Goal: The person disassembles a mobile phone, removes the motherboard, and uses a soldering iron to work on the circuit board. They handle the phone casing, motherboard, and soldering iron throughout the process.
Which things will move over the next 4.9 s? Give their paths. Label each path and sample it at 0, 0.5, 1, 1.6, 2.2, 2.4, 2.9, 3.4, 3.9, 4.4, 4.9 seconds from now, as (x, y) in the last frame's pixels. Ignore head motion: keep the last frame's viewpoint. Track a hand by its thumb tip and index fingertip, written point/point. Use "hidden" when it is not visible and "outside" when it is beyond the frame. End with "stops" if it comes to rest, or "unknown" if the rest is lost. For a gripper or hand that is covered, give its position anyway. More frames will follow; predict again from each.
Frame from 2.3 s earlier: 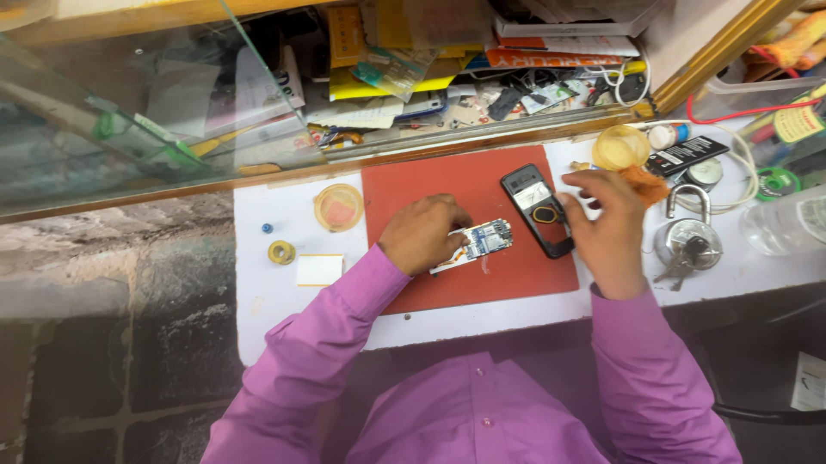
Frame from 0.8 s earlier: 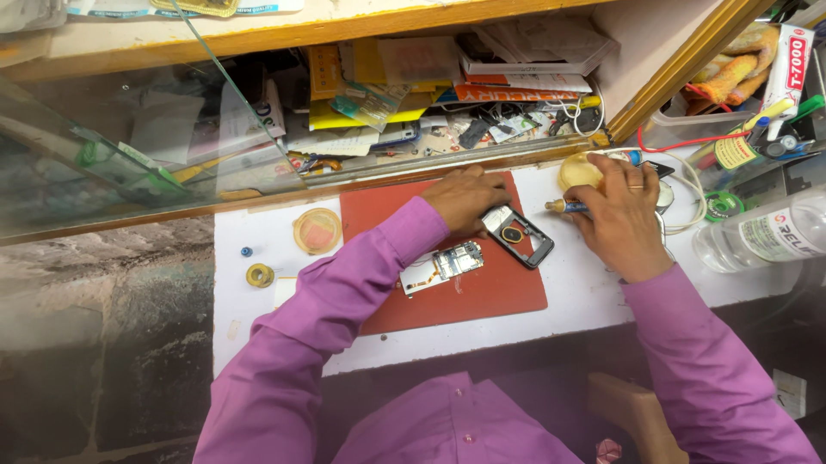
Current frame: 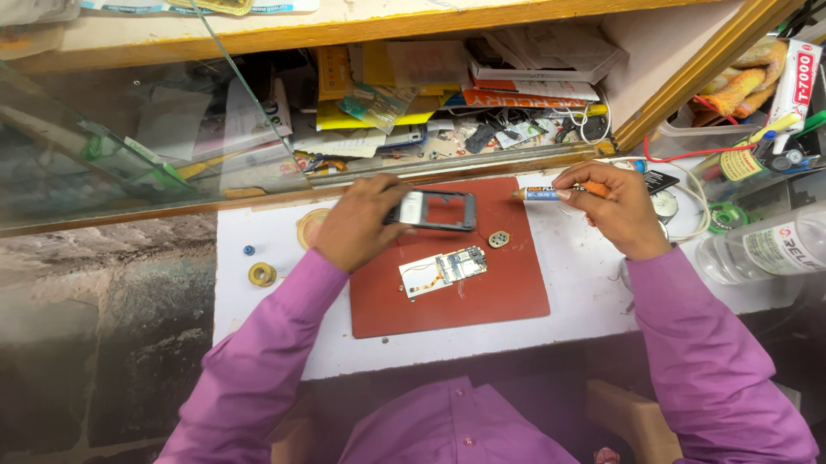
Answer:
black phone casing: (430, 210) (373, 230) stops
flux paste tube: (552, 193) (540, 188) (529, 187) (583, 183) (583, 190) stops
small metal blade: hidden hidden hidden (562, 213) (559, 216) (558, 217) (531, 208) (516, 201) (514, 197) (513, 200) (486, 274)
left hand: (409, 232)/(409, 187) (356, 256)/(344, 213) (355, 255)/(345, 213) (408, 296)/(401, 258) (430, 302)/(417, 263) (430, 305)/(417, 264) (430, 306)/(416, 266) (430, 305)/(418, 266) (432, 305)/(419, 267) (432, 305)/(419, 267) (435, 304)/(431, 270)
right hand: (561, 195)/(559, 187) (551, 186)/(546, 180) (534, 185)/(533, 177) (598, 220)/(597, 207) (570, 224)/(574, 220) (549, 223)/(552, 215) (528, 211)/(529, 206) (519, 206)/(513, 196) (516, 199)/(514, 193) (516, 207)/(513, 196) (490, 288)/(489, 278)

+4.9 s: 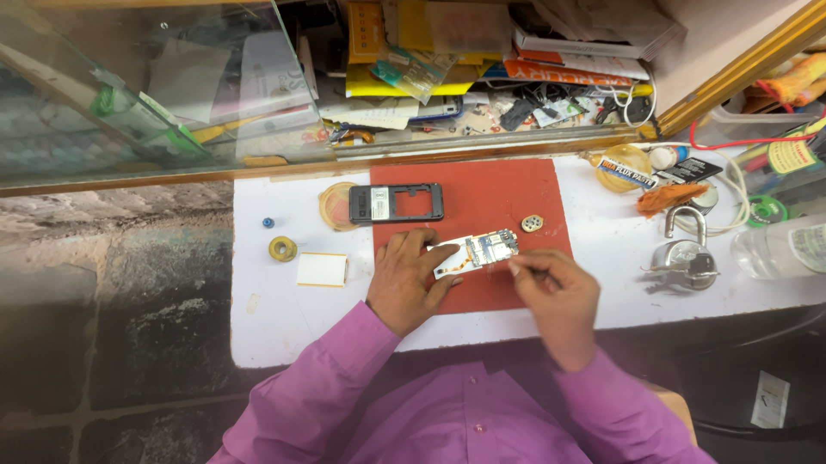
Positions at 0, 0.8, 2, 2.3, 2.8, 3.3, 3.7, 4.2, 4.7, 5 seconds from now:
phone motherboard: (476, 251) (477, 249) (478, 252) (488, 250) (508, 229) (457, 268) (459, 266) (485, 254) stops
small metal blade: (514, 255) (485, 268) (500, 277) (536, 273) (529, 294) (518, 290) (531, 284) (534, 262) stops
left hand: (457, 283)/(455, 248) (464, 283)/(470, 257) (473, 291)/(461, 237) (491, 275)/(475, 247) (512, 252)/(492, 220) (453, 282)/(442, 258) (458, 292)/(447, 256) (491, 280)/(472, 238) (384, 250)/(376, 231) (374, 259)/(366, 246)
right hand: (517, 270)/(516, 259) (491, 282)/(488, 270) (510, 284)/(509, 275) (544, 282)/(546, 277) (537, 301)/(537, 291) (528, 301)/(532, 295) (543, 297)/(544, 289) (565, 282)/(570, 270) outside outside

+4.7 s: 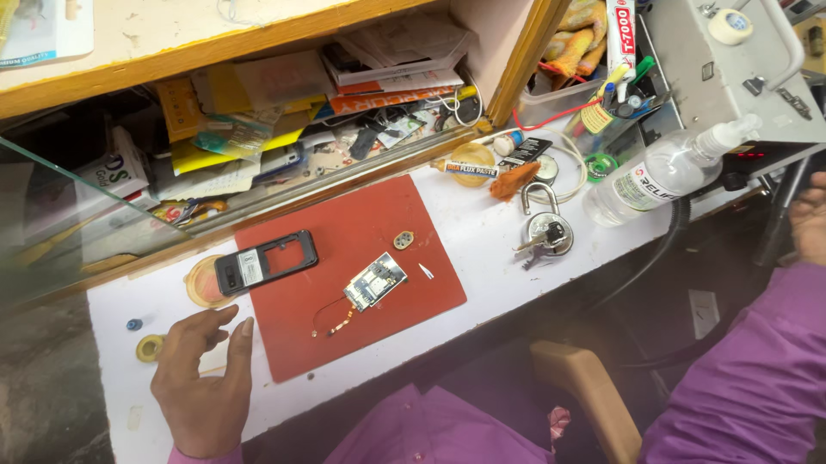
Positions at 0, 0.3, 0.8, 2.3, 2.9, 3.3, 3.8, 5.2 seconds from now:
small round speaker: (403, 240) (403, 240) (403, 240) (400, 241) (310, 349) (342, 373) (342, 376) (302, 326)
grey soldering iron: (782, 206) hidden hidden (614, 261) (376, 299) (411, 322) (422, 333) (445, 350)
left hand: (249, 322)/(234, 307) (240, 335)/(226, 325) (266, 363)/(257, 356) (404, 256)/(401, 243) (329, 343)/(316, 320) (361, 368)/(364, 362) (363, 367)/(363, 368) (326, 316)/(321, 312)
right hand: (820, 166)/(809, 166) (714, 199)/(707, 200) (581, 263)/(579, 263) (585, 304)/(592, 293) (350, 337)/(355, 313) (384, 360)/(394, 333) (392, 366)/(405, 345) (433, 351)/(431, 328)

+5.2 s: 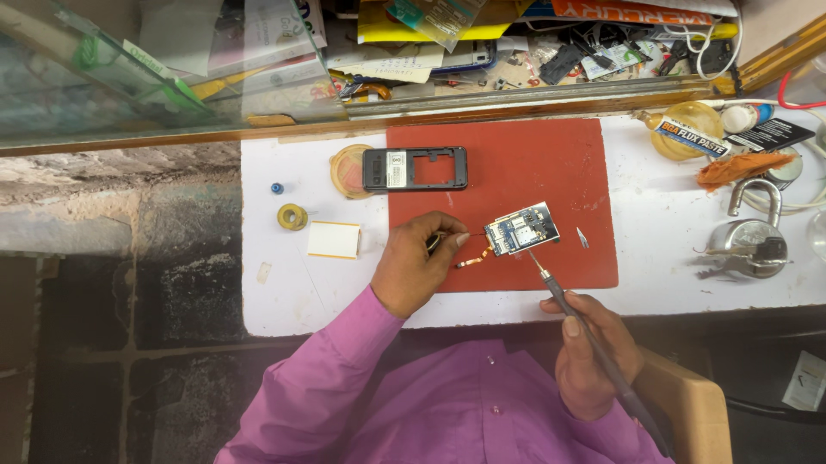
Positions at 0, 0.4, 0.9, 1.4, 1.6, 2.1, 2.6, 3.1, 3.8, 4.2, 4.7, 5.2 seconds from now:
phone motherboard: (521, 228) (516, 232) (517, 231) (523, 217) (539, 195) (597, 119) (592, 122) (593, 122) (605, 122) (646, 90) (623, 104) (613, 109)
grey soldering iron: (578, 322) (567, 263) (558, 244) (575, 249) (607, 220) (698, 145) (676, 140) (674, 143) (687, 150) (739, 157) (697, 166) (687, 159)
left hand: (467, 240)/(460, 233) (490, 259)/(479, 222) (486, 246)/(477, 224) (487, 207)/(487, 207) (502, 184)/(506, 183) (557, 110)/(558, 107) (551, 108)/(554, 107) (553, 106)/(554, 109) (563, 99)/(562, 96) (600, 100)/(609, 90) (604, 76)/(610, 68) (593, 78)/(602, 71)
right hand: (573, 322)/(577, 296) (535, 259)/(541, 232) (518, 261)/(533, 227) (535, 251)/(553, 222) (558, 226)/(581, 195) (620, 147)/(674, 107) (608, 136)/(656, 103) (610, 135)/(657, 103) (620, 138)/(673, 107) (658, 120)/(754, 102) (632, 129)/(711, 119) (625, 129)/(694, 118)

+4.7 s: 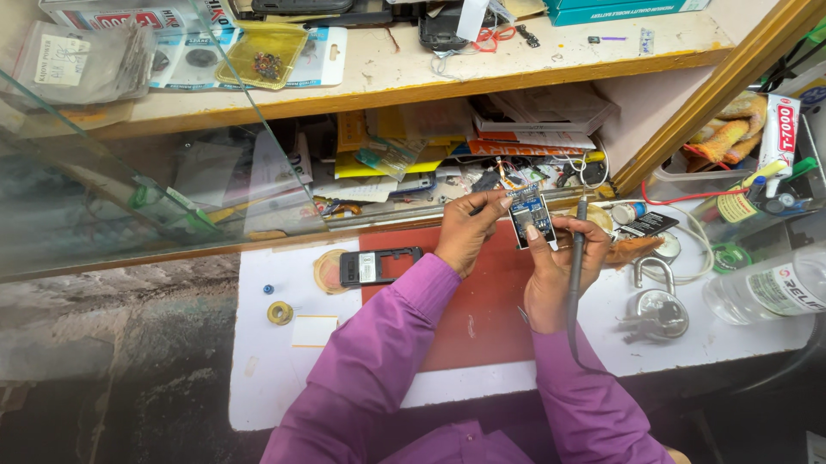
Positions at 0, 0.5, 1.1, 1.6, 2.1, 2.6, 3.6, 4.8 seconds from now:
phone motherboard: (530, 218) (525, 220) (525, 220) (525, 221) (523, 221) (515, 230) (518, 238) (516, 239)
grey soldering iron: (577, 255) (571, 251) (570, 253) (570, 253) (568, 253) (564, 253) stops
left hand: (506, 201)/(512, 196) (501, 203)/(508, 197) (500, 205)/(509, 198) (500, 206)/(508, 200) (499, 205)/(507, 200) (500, 204)/(502, 198) (489, 219)/(493, 215) (490, 219)/(492, 219)
right hand: (529, 234)/(575, 224) (526, 234)/(567, 224) (526, 238)/(566, 224) (524, 236)/(565, 224) (523, 238)/(564, 226) (519, 244)/(558, 229) (524, 244)/(554, 228) (522, 244)/(551, 229)

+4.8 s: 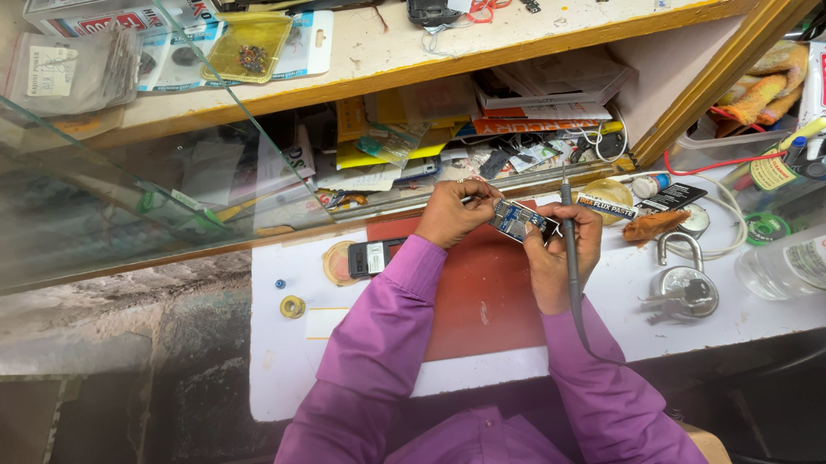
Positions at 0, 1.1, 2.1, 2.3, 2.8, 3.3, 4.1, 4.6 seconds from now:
phone motherboard: (523, 223) (539, 214) (543, 214) (543, 214) (542, 214) (541, 213) (543, 213) (513, 264)
grey soldering iron: (569, 238) (595, 232) (598, 232) (598, 232) (597, 232) (598, 232) (599, 233) (569, 262)
left hand: (496, 203)/(498, 202) (480, 183)/(491, 193) (476, 180)/(484, 189) (476, 180)/(484, 189) (476, 181)/(483, 190) (476, 181)/(483, 191) (478, 183)/(484, 193) (463, 178)/(463, 183)
right hand: (528, 229)/(559, 212) (548, 218)/(586, 200) (550, 217)/(591, 202) (550, 217)/(592, 202) (548, 217)/(591, 203) (549, 217)/(591, 203) (551, 219)/(592, 204) (525, 259)/(542, 237)

